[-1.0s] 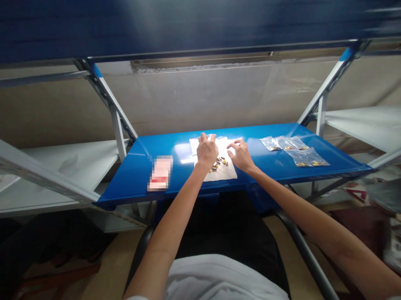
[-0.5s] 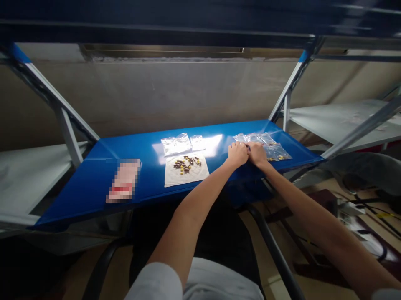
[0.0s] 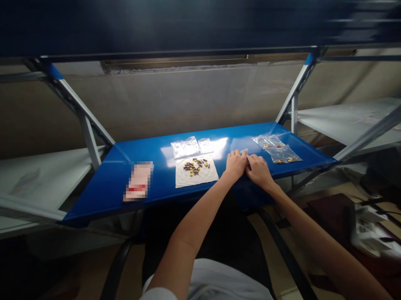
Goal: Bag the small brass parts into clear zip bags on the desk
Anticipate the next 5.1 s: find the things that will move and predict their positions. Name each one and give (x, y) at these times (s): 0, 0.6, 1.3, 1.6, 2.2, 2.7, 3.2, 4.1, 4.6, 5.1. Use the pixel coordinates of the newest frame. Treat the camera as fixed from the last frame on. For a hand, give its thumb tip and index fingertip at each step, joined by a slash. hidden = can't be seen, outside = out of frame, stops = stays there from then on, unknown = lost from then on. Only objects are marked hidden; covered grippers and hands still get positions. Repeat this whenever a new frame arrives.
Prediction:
small clear zip bag: (241, 155) (202, 160) (203, 161) (203, 160) (200, 166) (199, 168) (198, 167) (199, 166) (202, 166) (200, 170)
left hand: (243, 157)/(245, 152) (205, 159)/(207, 154) (204, 165)/(206, 164) (207, 164)/(206, 168) (206, 164)/(204, 166) (203, 163)/(203, 167) (196, 164)/(197, 167) (195, 167)/(201, 165) (201, 167)/(199, 161) (201, 172)/(201, 163)
right hand: (247, 164)/(246, 161) (205, 163)/(204, 163) (202, 162)/(205, 164) (204, 162)/(205, 163) (200, 165)/(203, 166) (200, 166)/(203, 168) (201, 165)/(199, 168) (203, 167)/(204, 171) (210, 159)/(211, 156) (206, 164)/(209, 161)

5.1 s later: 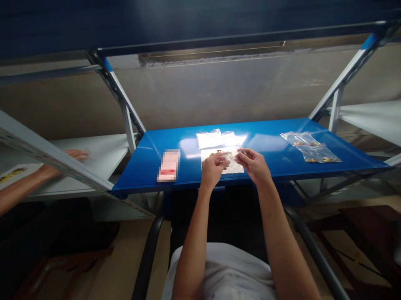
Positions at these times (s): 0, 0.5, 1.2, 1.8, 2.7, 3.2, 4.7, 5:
small clear zip bag: (231, 158) (228, 155) (227, 156) (227, 156) (229, 154) (228, 150) (236, 136) (229, 135)
left hand: (230, 161)/(229, 153) (226, 161)/(222, 153) (224, 162)/(223, 155) (224, 162)/(221, 155) (228, 164)/(222, 154) (229, 153)/(226, 149) (236, 134)/(239, 134) (258, 141)/(262, 138)
right hand: (237, 154)/(238, 152) (232, 151)/(231, 149) (230, 151)/(227, 152) (231, 153)/(227, 147) (236, 149)/(236, 146) (236, 153)/(244, 153) (238, 136)/(235, 137) (266, 143)/(262, 142)

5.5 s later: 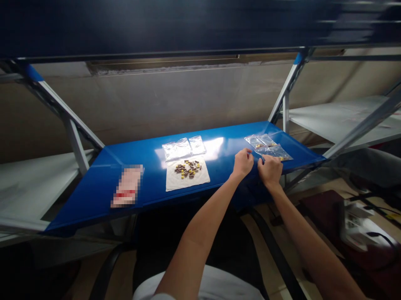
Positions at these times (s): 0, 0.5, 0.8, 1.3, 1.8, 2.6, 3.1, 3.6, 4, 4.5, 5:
clear zip bag with brass parts: (260, 155) (235, 159) (209, 165) (170, 170) (176, 177) (177, 175) (176, 177) (176, 178) (180, 175) (181, 177) (166, 174)
left hand: (250, 155)/(253, 152) (233, 154)/(235, 155) (215, 159)/(217, 160) (181, 165)/(184, 158) (187, 168)/(189, 169) (184, 170)/(187, 168) (175, 170)/(181, 167) (186, 171)/(189, 169) (183, 173)/(183, 167) (182, 177)/(184, 169) (158, 173)/(161, 168)
right hand: (262, 159)/(261, 155) (240, 162)/(238, 159) (238, 155)/(237, 154) (174, 165)/(187, 159) (181, 170)/(188, 169) (185, 170)/(189, 171) (190, 172)/(191, 176) (182, 174)/(185, 179) (191, 168)/(194, 164) (191, 171)/(197, 171) (177, 164)/(177, 166)

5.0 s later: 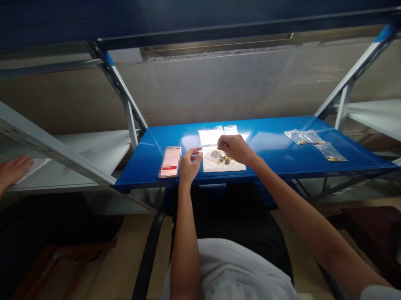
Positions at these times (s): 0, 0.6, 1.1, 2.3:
left hand: (201, 152)/(202, 149) (212, 161)/(210, 153) (212, 160)/(211, 155) (212, 151)/(208, 148)
right hand: (219, 147)/(219, 148) (215, 148)/(214, 152) (214, 152)/(209, 148) (229, 139)/(234, 138)

